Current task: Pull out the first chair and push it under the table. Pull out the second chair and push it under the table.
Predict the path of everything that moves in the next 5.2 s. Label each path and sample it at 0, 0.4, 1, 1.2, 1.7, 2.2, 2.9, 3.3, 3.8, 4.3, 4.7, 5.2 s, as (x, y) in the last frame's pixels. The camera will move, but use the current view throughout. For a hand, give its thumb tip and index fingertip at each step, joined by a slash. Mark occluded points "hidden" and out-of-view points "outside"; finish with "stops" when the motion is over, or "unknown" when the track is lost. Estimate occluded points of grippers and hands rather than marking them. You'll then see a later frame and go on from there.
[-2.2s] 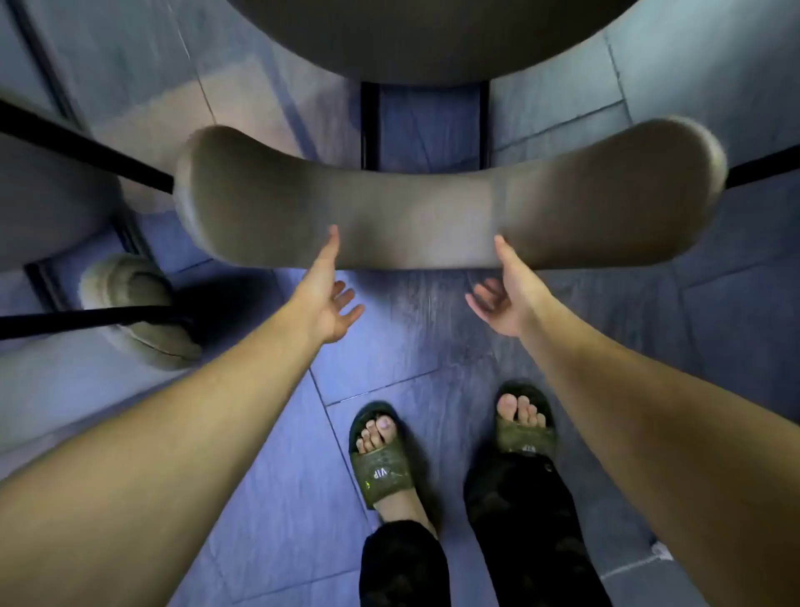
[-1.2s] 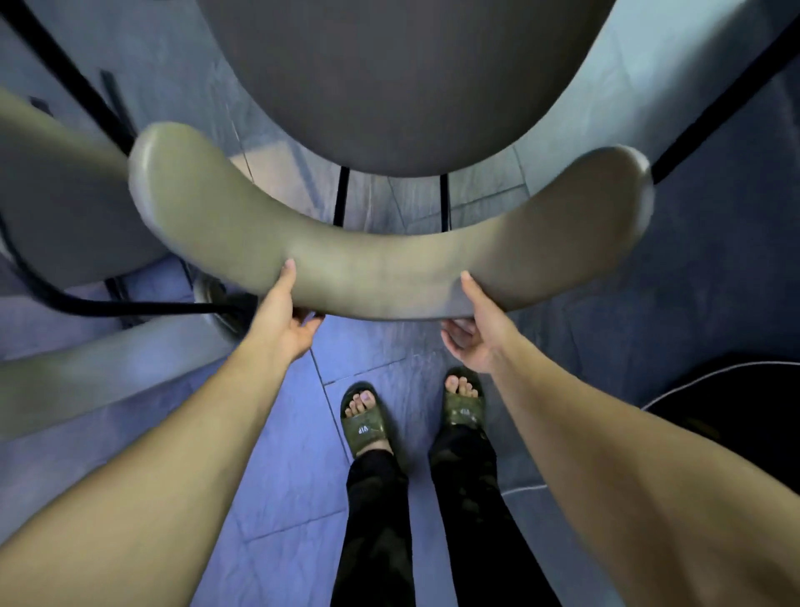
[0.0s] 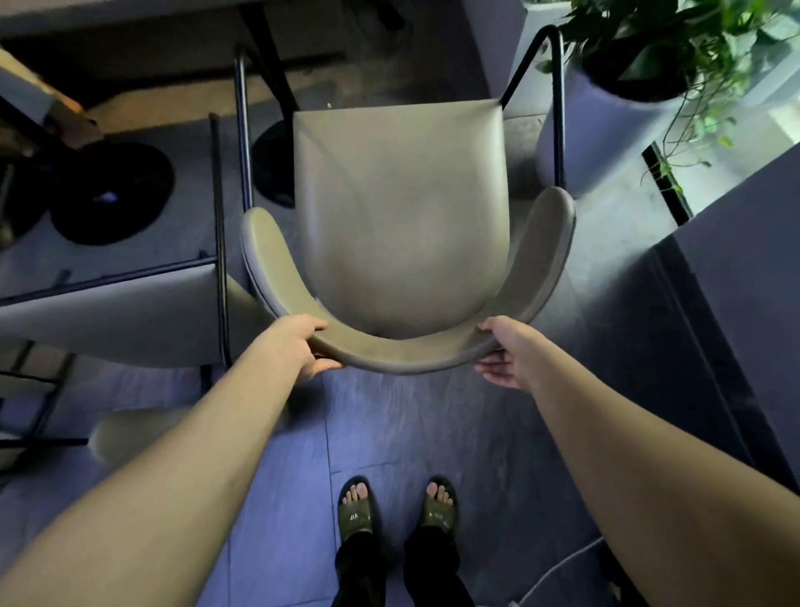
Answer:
beige padded chair with black frame: (402, 238) (395, 227) (383, 201) (384, 201) (377, 209) stops
beige padded chair with black frame: (131, 325) (131, 325) (131, 325) (131, 325) (131, 325) (131, 325) (131, 325) (131, 325) (240, 338) (229, 333) (187, 312) (128, 283)
left hand: (335, 327)/(338, 334) (341, 294)/(338, 303) (329, 218)/(322, 236) (329, 215)/(323, 233) (304, 208)/(312, 239) (138, 316)/(165, 330) (94, 446)/(109, 454) (156, 439)/(171, 452) (179, 430)/(192, 439) (159, 439)/(173, 448) (88, 443)/(100, 450) outside
right hand: (476, 330)/(480, 347) (482, 284)/(481, 299) (466, 211)/(461, 223) (466, 204)/(461, 219) (418, 210)/(417, 248) (243, 302)/(239, 329) (189, 421)/(183, 435) (239, 429)/(234, 443) (258, 418)/(254, 430) (247, 419)/(247, 433) (203, 421)/(206, 438) (123, 396)/(135, 413)

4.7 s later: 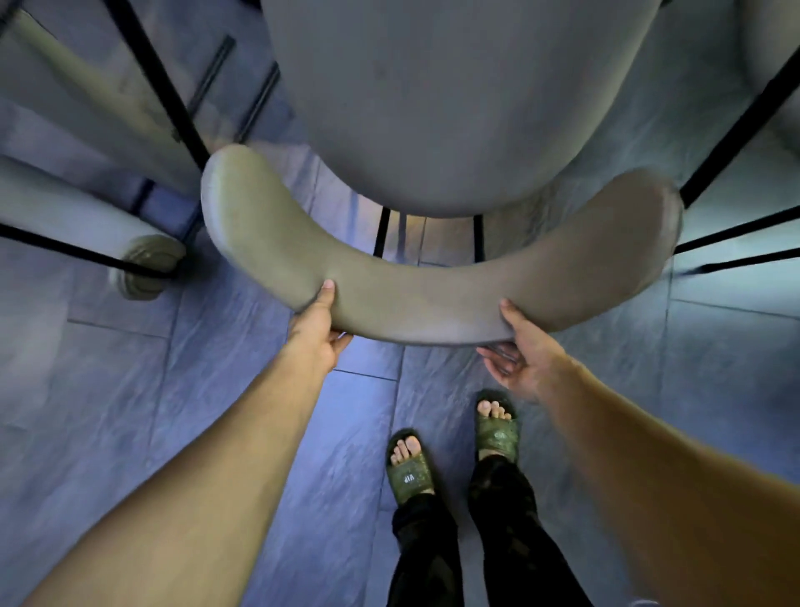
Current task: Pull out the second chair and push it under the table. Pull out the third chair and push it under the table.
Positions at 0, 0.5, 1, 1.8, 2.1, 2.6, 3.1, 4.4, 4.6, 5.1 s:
beige padded chair with black frame: (450, 131) (460, 5) outside outside outside stops
beige padded chair with black frame: (81, 113) (81, 113) (81, 113) (81, 113) (81, 113) (81, 113) (81, 113) (192, 158) (201, 162) (179, 154)
left hand: (336, 280)/(331, 293) (260, 167)/(246, 185) outside outside outside unknown
right hand: (496, 302)/(488, 328) (533, 223)/(523, 262) (660, 24)/(623, 64) outside outside unknown

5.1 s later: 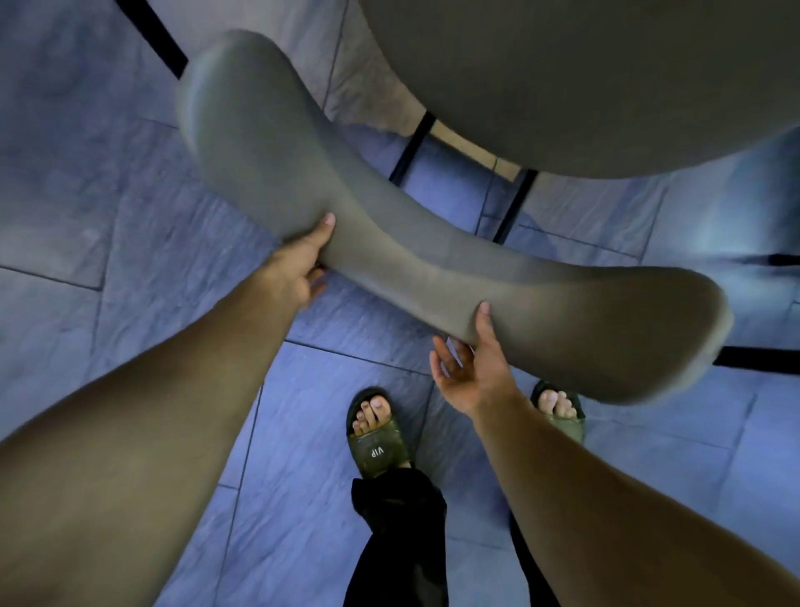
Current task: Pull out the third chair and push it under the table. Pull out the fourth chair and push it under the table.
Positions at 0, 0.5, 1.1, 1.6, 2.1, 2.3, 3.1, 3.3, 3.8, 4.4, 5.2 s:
beige padded chair with black frame: (550, 100) outside hidden hidden hidden hidden outside outside outside outside outside
left hand: (338, 213)/(330, 232) (401, 134)/(380, 168) unknown
right hand: (484, 303)/(458, 330) (729, 286)/(684, 341) unknown

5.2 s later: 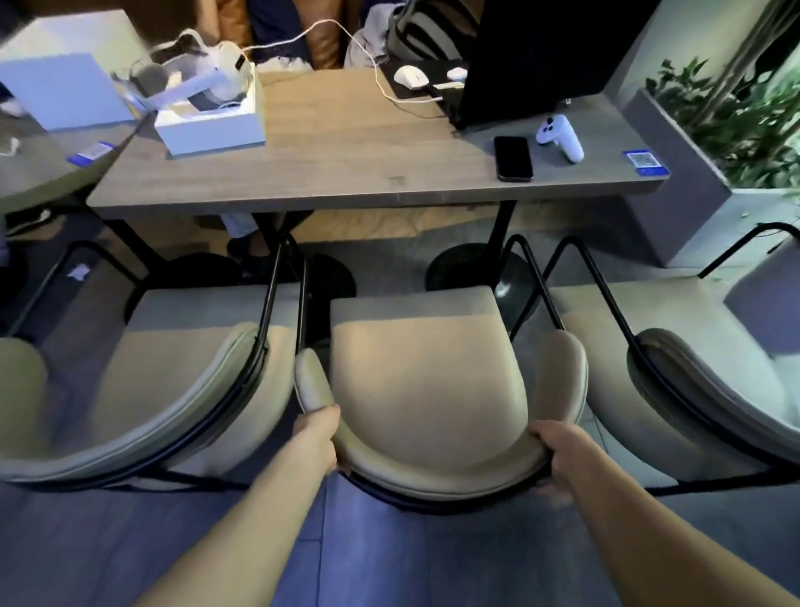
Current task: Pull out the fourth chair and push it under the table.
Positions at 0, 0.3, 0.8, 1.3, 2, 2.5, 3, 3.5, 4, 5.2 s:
beige padded chair with black frame: (675, 369) (675, 369) (675, 369) (675, 369) (675, 369) (675, 369) (675, 369) (664, 374) (654, 379) (592, 362)
beige padded chair with black frame: (431, 388) (410, 373) (402, 364) (400, 369) (399, 367) (393, 361) (365, 365) stops
left hand: (342, 401)/(324, 417) (320, 383)/(312, 400) (314, 366)/(308, 381) (302, 366)/(297, 378) (303, 365)/(297, 377) (303, 371)/(281, 389) (659, 352)/(666, 357) (754, 372)/(680, 382) (709, 401)/(669, 390) (618, 366)/(589, 362)
right hand: (514, 427)/(530, 437) (483, 413)/(504, 420) (468, 390)/(500, 405) (492, 388)/(514, 389) (493, 383)/(518, 390) (553, 388)/(556, 419) outside outside outside outside

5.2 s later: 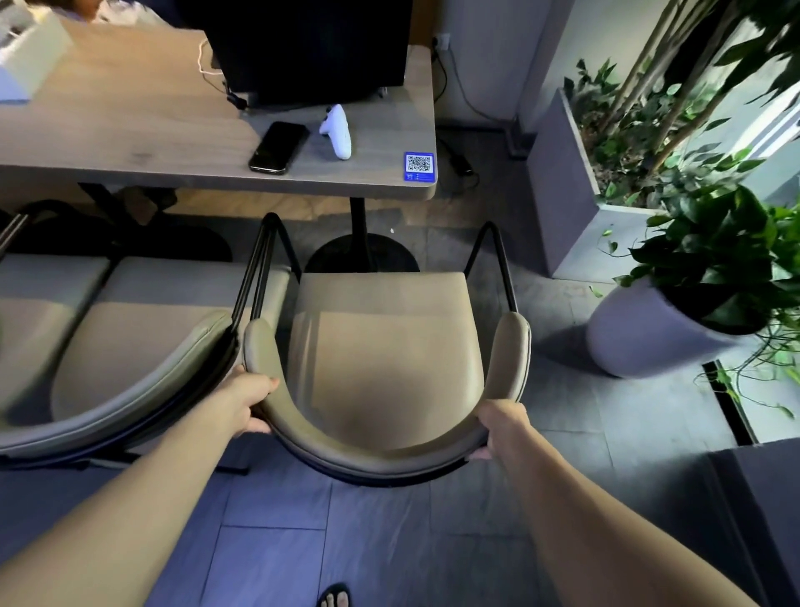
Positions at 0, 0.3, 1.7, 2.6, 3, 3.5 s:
beige padded chair with black frame: (156, 350) (156, 350) (156, 350) (173, 354) stops
left hand: (278, 382)/(266, 374) (266, 364)/(258, 357) (261, 374)/(247, 366) (167, 378)/(168, 362) stops
right hand: (465, 426)/(486, 420) (449, 421)/(474, 414) (457, 401)/(498, 412) (242, 378)/(261, 371) (245, 384)/(259, 383) (238, 389)/(261, 378)

